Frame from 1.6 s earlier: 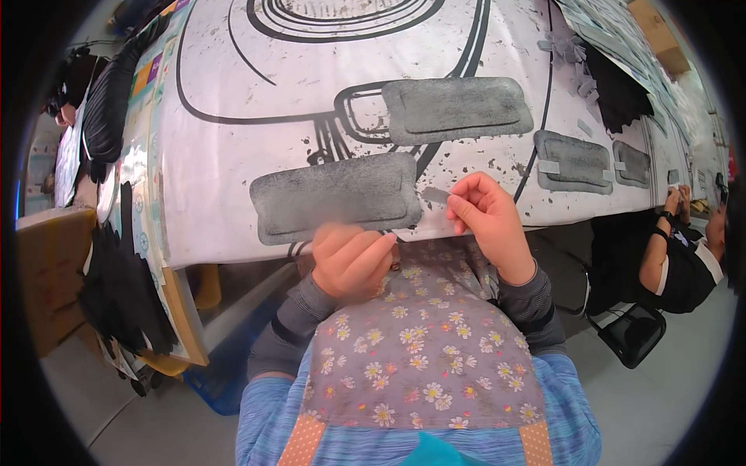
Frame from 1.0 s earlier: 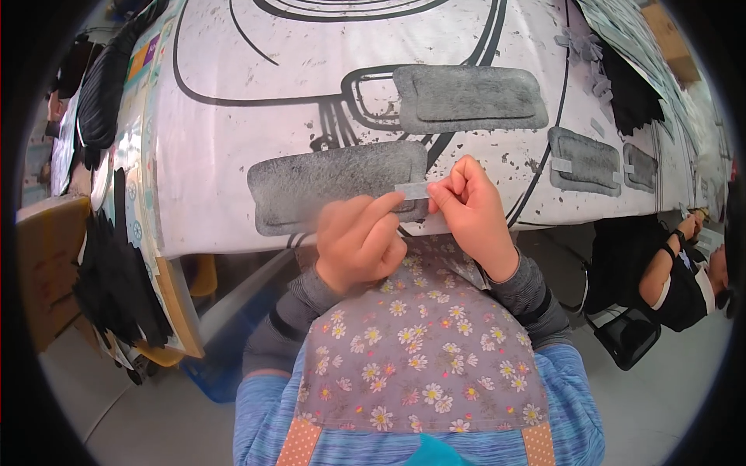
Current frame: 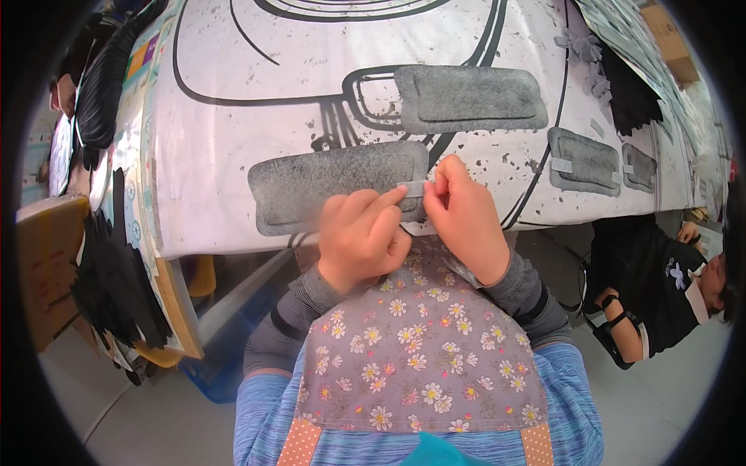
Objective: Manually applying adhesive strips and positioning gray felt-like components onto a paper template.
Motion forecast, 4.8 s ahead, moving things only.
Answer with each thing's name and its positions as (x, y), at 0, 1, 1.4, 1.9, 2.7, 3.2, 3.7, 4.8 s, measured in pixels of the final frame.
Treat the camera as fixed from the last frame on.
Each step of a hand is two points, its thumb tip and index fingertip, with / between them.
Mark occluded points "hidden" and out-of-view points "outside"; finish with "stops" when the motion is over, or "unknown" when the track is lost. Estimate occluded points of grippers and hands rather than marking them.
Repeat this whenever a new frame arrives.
small gray adhesive strip: (597, 127) (597, 127) (598, 122) (594, 123) (241, 214) (250, 215) (257, 212) (268, 207)
left hand: (385, 224)/(388, 224) (352, 251)/(357, 253) (231, 223)/(228, 216) (231, 212)/(231, 203) (239, 216)/(227, 216) (253, 218)/(242, 215) (258, 217)/(257, 209) (246, 218)/(243, 209)
right hand: (430, 187)/(441, 184) (587, 127)/(593, 127) (593, 122)/(599, 124) (585, 125)/(594, 133) (274, 194)/(281, 180) (273, 202)/(277, 191) (275, 203)/(276, 192) (318, 244)/(288, 200)

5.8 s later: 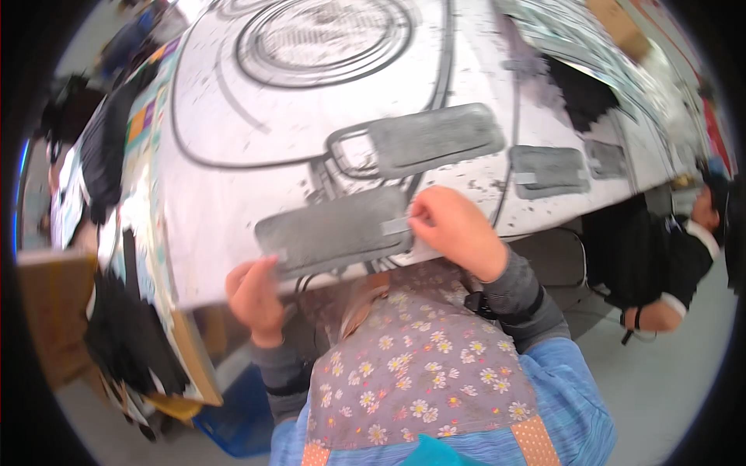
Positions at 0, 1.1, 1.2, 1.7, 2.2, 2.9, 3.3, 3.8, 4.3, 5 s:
left hand: (256, 272)/(259, 255) (229, 272)/(225, 260) (230, 271)/(229, 262) (236, 266)/(236, 256) (240, 264)/(242, 256) (243, 264)/(244, 255) (245, 262)/(247, 256) (262, 267)/(260, 261) (276, 269)/(267, 262) (353, 197)/(353, 183)
right hand: (417, 220)/(422, 214) (385, 213)/(394, 185) (382, 209)/(389, 188) (386, 208)/(394, 179) (389, 210)/(394, 172) (379, 213)/(394, 160) (386, 213)/(395, 166) (395, 210)/(399, 172) (412, 215)/(415, 179) (395, 199)/(392, 172)

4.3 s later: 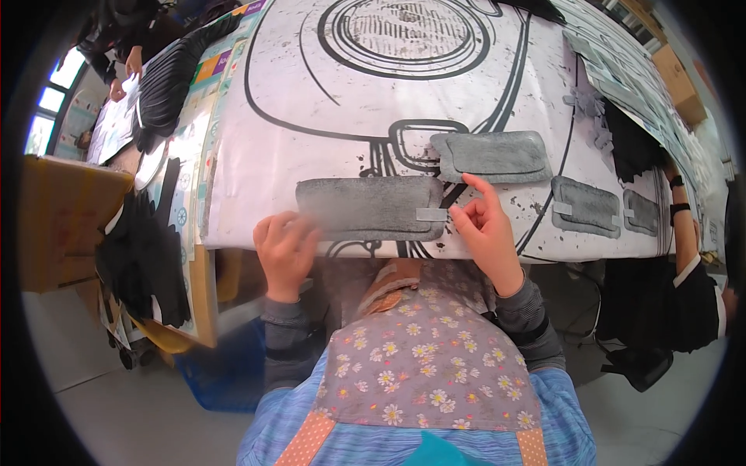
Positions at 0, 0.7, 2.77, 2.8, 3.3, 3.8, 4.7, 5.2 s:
small gray adhesive strip: hidden hidden (605, 136) (607, 138) (577, 172) (510, 237) (574, 175) (545, 142)
small gray adhesive strip: hidden hidden hidden hidden (565, 179) (487, 239) (486, 270) (480, 274)
left hand: (314, 230)/(308, 221) (405, 181)/(409, 169) (440, 272)/(440, 274) (438, 271)/(439, 273) (466, 250)/(466, 238) (471, 243)/(472, 237) (473, 273)/(482, 263) (465, 276)/(478, 267)
right hand: (455, 213)/(464, 181) (442, 194)/(445, 170) (605, 131)/(604, 129) (607, 129)/(606, 126) (578, 171)/(570, 160) (510, 249)/(513, 239) (584, 179)/(582, 173) (549, 138)/(547, 137)

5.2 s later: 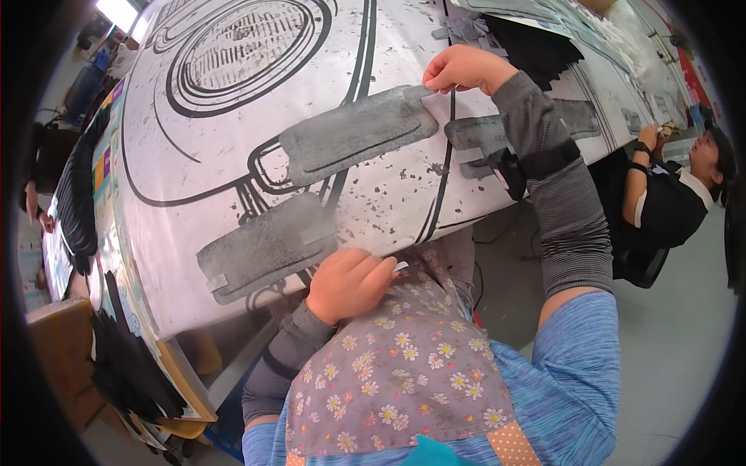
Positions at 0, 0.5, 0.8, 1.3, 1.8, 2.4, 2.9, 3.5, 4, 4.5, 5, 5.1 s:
small gray adhesive strip: (420, 92) (412, 99) (411, 101) (410, 103) (410, 103) (413, 103) (407, 102) stops
small gray adhesive strip: (400, 267) (401, 269) (401, 269) (402, 269) (403, 268) (404, 268) (343, 279) (306, 133) (306, 138) stops
right hand: (427, 85)/(425, 85) (420, 93)/(421, 92) (420, 94)/(420, 94) (418, 98)/(421, 96) (414, 94)/(426, 89) (403, 110)/(421, 102) (357, 290)/(353, 275) (313, 123)/(325, 122) (309, 130)/(323, 129) (313, 127)/(329, 126) (316, 127)/(328, 119) (317, 125)/(321, 119)

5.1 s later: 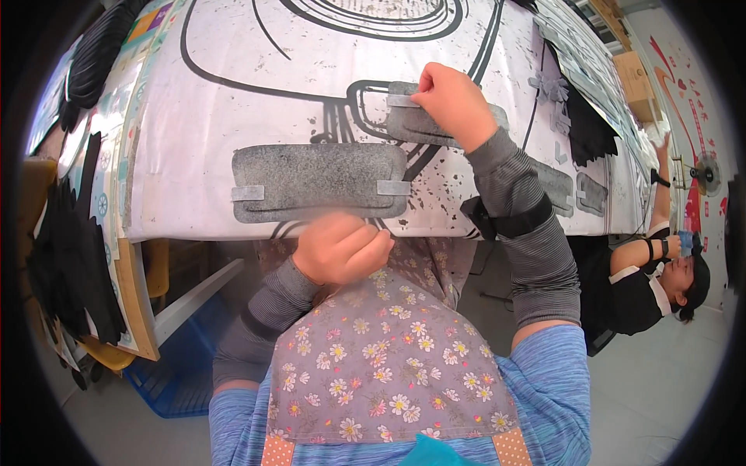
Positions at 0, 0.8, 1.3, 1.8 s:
right hand: (419, 95)/(424, 92) (410, 117)/(403, 113) (413, 119)/(400, 108) (422, 118)/(408, 99)

